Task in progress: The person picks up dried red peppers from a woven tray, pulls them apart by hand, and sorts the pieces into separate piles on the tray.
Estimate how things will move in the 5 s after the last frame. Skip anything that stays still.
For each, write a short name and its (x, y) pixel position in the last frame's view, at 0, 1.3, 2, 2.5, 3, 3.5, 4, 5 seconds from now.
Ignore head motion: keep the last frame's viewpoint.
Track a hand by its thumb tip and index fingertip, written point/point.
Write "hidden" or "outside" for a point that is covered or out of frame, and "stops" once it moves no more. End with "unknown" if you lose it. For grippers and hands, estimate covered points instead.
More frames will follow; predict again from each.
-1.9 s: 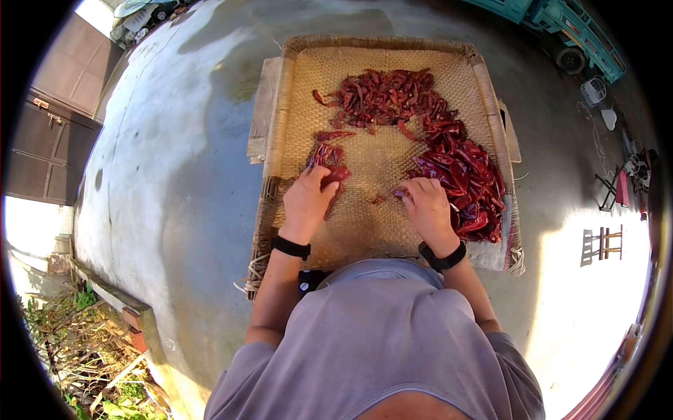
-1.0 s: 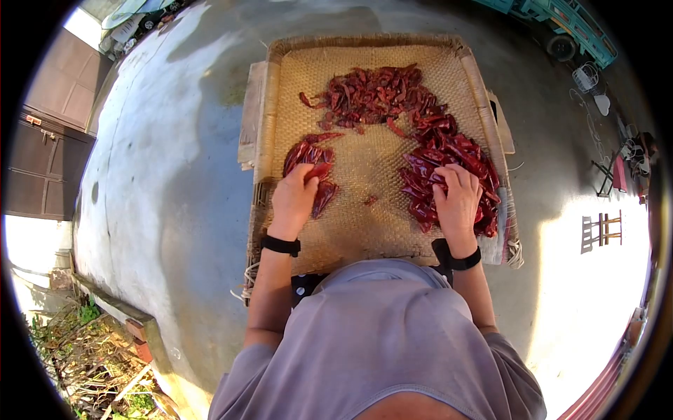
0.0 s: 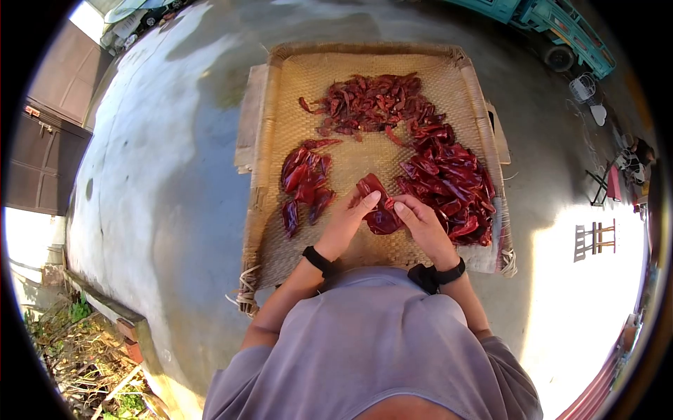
shiny dried red pepper: hidden (331, 197) (321, 206) (321, 206) (321, 206) hidden hidden hidden
slender dried red pepper: hidden hidden (417, 175) (378, 208) (299, 192) hidden hidden hidden
pointed dried red pepper: hidden hidden hidden hidden (427, 167) (402, 177) (344, 217) (336, 218)
left hand: (375, 192)/(381, 187) (326, 203)/(322, 195) (290, 183)/(279, 172) (367, 215)/(368, 199) (301, 198)/(292, 186) (370, 204)/(368, 188) (340, 214)/(339, 203) (387, 237)/(390, 216)
right hand: (397, 204)/(388, 203) (381, 212)/(382, 205) (410, 195)/(415, 182) (384, 215)/(382, 204) (433, 176)/(438, 159) (414, 186)/(415, 176) (392, 211)/(395, 205) (414, 228)/(416, 216)

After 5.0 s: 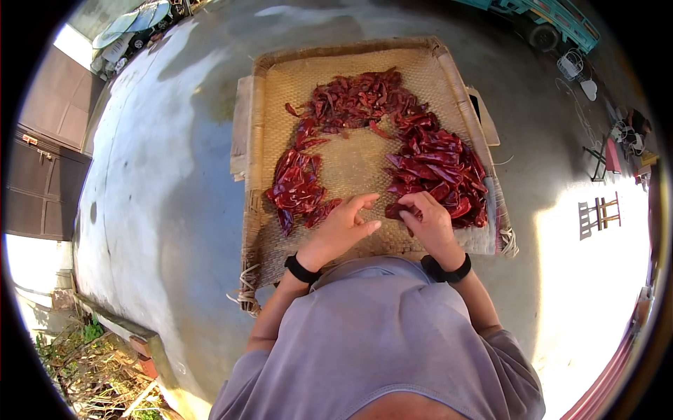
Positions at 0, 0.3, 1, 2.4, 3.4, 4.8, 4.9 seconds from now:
curved dark dried pepper: (397, 211) (360, 214) hidden hidden hidden hidden hidden
glossy dried red pepper: hidden hidden (414, 204) (323, 193) hidden hidden hidden
left hand: (376, 223)/(377, 204) (350, 212)/(350, 199) (348, 211)/(348, 192) (313, 193)/(311, 189) (362, 214)/(364, 206) (346, 200)/(345, 184) (356, 203)/(356, 190)
right hand: (402, 214)/(403, 201) (405, 211)/(406, 198) (414, 212)/(413, 200) (422, 197)/(419, 178) (379, 219)/(385, 203) (410, 185)/(409, 170) (412, 181)/(411, 170)

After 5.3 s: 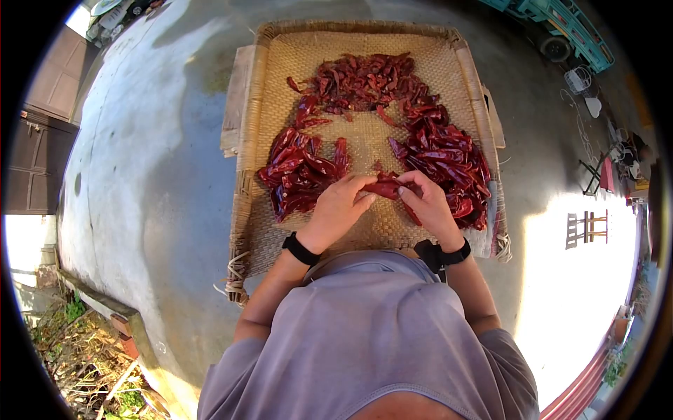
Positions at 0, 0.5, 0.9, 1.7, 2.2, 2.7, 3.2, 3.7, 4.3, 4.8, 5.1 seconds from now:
wide dried red pepper: (385, 188) (341, 189) hidden hidden hidden hidden hidden hidden hidden hidden hidden
tapered dried red pepper: hidden hidden (409, 201) (347, 197) hidden hidden hidden hidden hidden hidden hidden
flat dried red pepper: hidden hidden (398, 182) (397, 184) (352, 174) (346, 198) stops
purplish dried pepper: hidden hidden hidden hidden hidden (402, 146) (339, 120) stops
small dried red pepper: hidden hidden hidden hidden hidden hidden (361, 179) (296, 161) hidden hidden hidden
dark glossy dried pepper: hidden hidden hidden hidden hidden hidden hidden (459, 164) (383, 196) (304, 158) hidden
slender dried red pepper: hidden hidden hidden hidden hidden hidden hidden hidden hidden (459, 182) (398, 185)
left hand: (370, 196)/(372, 178) (308, 169)/(290, 146) (369, 204)/(374, 187) (344, 191)/(343, 174) (348, 185)/(342, 179) (310, 166)/(304, 146) (356, 188)/(359, 163) (306, 162)/(293, 139) (367, 203)/(368, 191) (311, 164)/(309, 150) (383, 194)/(379, 179)
right hand: (400, 190)/(398, 183) (393, 198)/(396, 185) (416, 216)/(420, 211) (408, 196)/(410, 184) (381, 209)/(381, 200) (400, 165)/(397, 143) (370, 182)/(367, 173) (456, 170)/(460, 149) (390, 201)/(387, 185) (456, 184)/(461, 172) (406, 194)/(409, 184)

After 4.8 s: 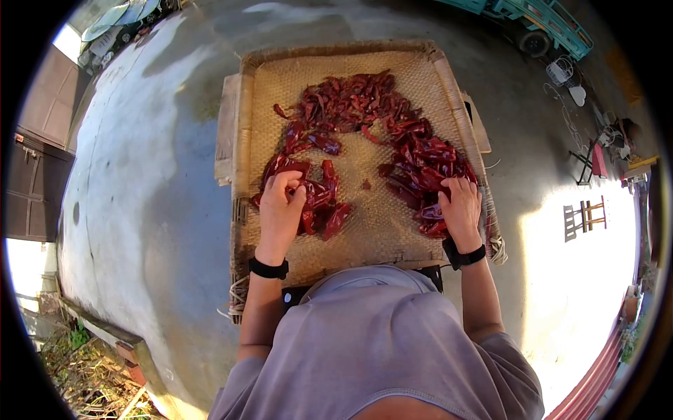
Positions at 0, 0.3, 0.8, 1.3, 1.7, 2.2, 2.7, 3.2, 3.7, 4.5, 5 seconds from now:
slender dried red pepper: (446, 192) (385, 201) (286, 173) hidden hidden hidden hidden hidden hidden hidden hidden
stubby dark dried pepper: hidden hidden (385, 201) (373, 214) (302, 174) hidden hidden hidden hidden hidden hidden
pointed bright red dried pepper: hidden (452, 216) (452, 216) (452, 216) (445, 218) (385, 210) (295, 182) hidden hidden hidden hidden
long dark dried pepper: hidden hidden hidden hidden hidden hidden hidden (411, 192) (356, 188) (320, 163) hidden
left hand: (301, 189)/(298, 175) (372, 212)/(367, 198) (286, 175)/(258, 165) (364, 219)/(371, 203) (300, 181)/(290, 164) (367, 215)/(371, 195) (300, 180)/(292, 163) (308, 171)/(319, 167) (348, 196)/(343, 181) (315, 183)/(306, 170) (394, 232)/(388, 218)
right hand: (443, 194)/(447, 182) (394, 210)/(396, 199) (404, 215)/(405, 200) (383, 221)/(379, 210) (457, 217)/(453, 201) (395, 219)/(397, 207) (420, 199)/(418, 180) (420, 195)/(419, 185) (366, 208)/(369, 198) (351, 184)/(350, 170) (380, 133)/(376, 129)

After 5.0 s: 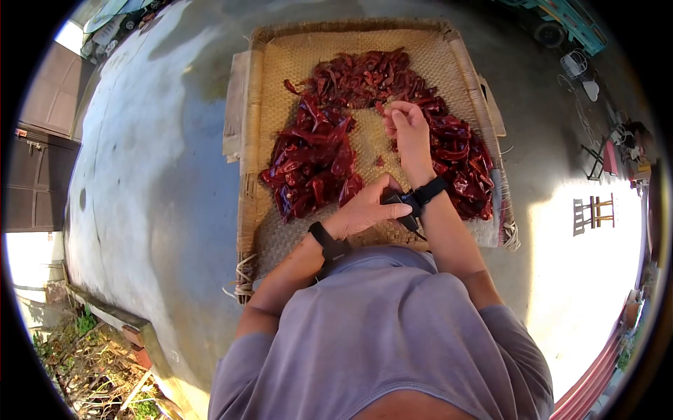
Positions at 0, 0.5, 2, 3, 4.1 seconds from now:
long dried red pepper: hidden hidden (423, 141) (366, 149) hidden
mottled dried red pepper: hidden hidden hidden (439, 124) (374, 138)
left hand: (410, 209)/(403, 195) (405, 212)/(405, 198) (352, 158)/(354, 148) (316, 155)/(305, 137) (287, 153)/(254, 141)
right hand: (395, 108)/(391, 104) (370, 145)/(364, 133) (417, 142)/(421, 128) (447, 132)/(440, 115) (396, 136)/(397, 112)

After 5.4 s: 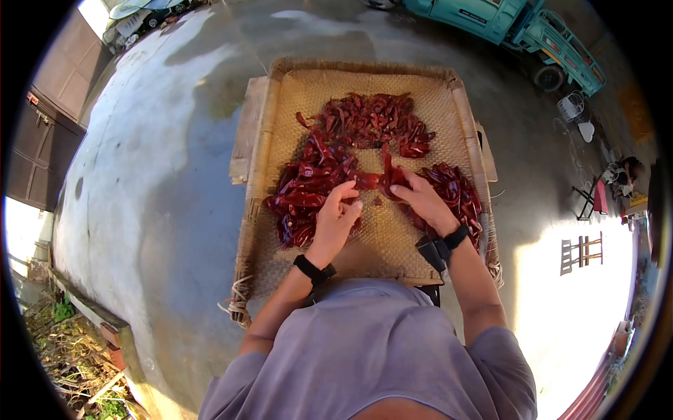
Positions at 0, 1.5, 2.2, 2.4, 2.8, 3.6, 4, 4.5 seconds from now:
left hand: (359, 202)/(353, 181) (322, 201)/(317, 187) (340, 205)/(341, 191) (336, 210)/(338, 195) (340, 218)/(338, 201) (339, 215)/(333, 196) stops
right hand: (392, 187)/(388, 169) (411, 160)/(408, 144) (375, 191)/(373, 175) (415, 161)/(414, 147) (407, 166)/(410, 153) (426, 151)/(424, 140) (399, 161)/(398, 149) (420, 165)/(415, 156)

